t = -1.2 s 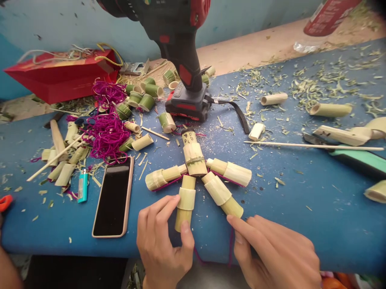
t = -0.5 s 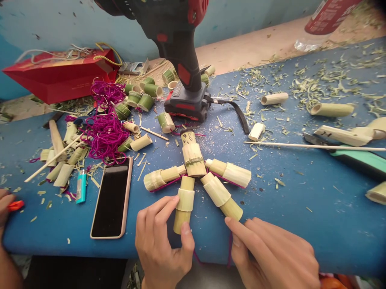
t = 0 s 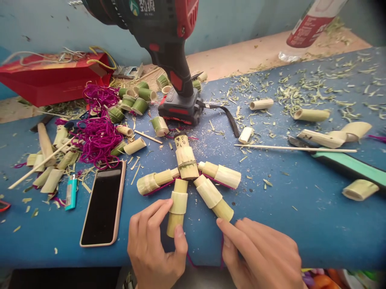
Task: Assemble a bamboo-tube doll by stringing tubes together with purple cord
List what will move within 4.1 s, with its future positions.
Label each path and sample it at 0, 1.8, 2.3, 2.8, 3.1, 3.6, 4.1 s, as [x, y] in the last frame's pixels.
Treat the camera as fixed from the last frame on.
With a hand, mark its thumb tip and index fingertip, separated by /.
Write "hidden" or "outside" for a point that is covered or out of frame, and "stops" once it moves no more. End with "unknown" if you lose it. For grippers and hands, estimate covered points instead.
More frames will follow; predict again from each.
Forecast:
sleeved bamboo tube leg: [178, 207] hidden hidden outside [299, 219] [283, 212] [283, 212]
purple cord strand: [191, 262] [113, 285] [174, 270] [176, 220] stops
right hand: [228, 231]/[216, 225] [132, 223]/[153, 217] [152, 240]/[153, 241] outside/[296, 273] [278, 187]/[307, 211] [291, 163]/[270, 171] [131, 71]/[150, 81]

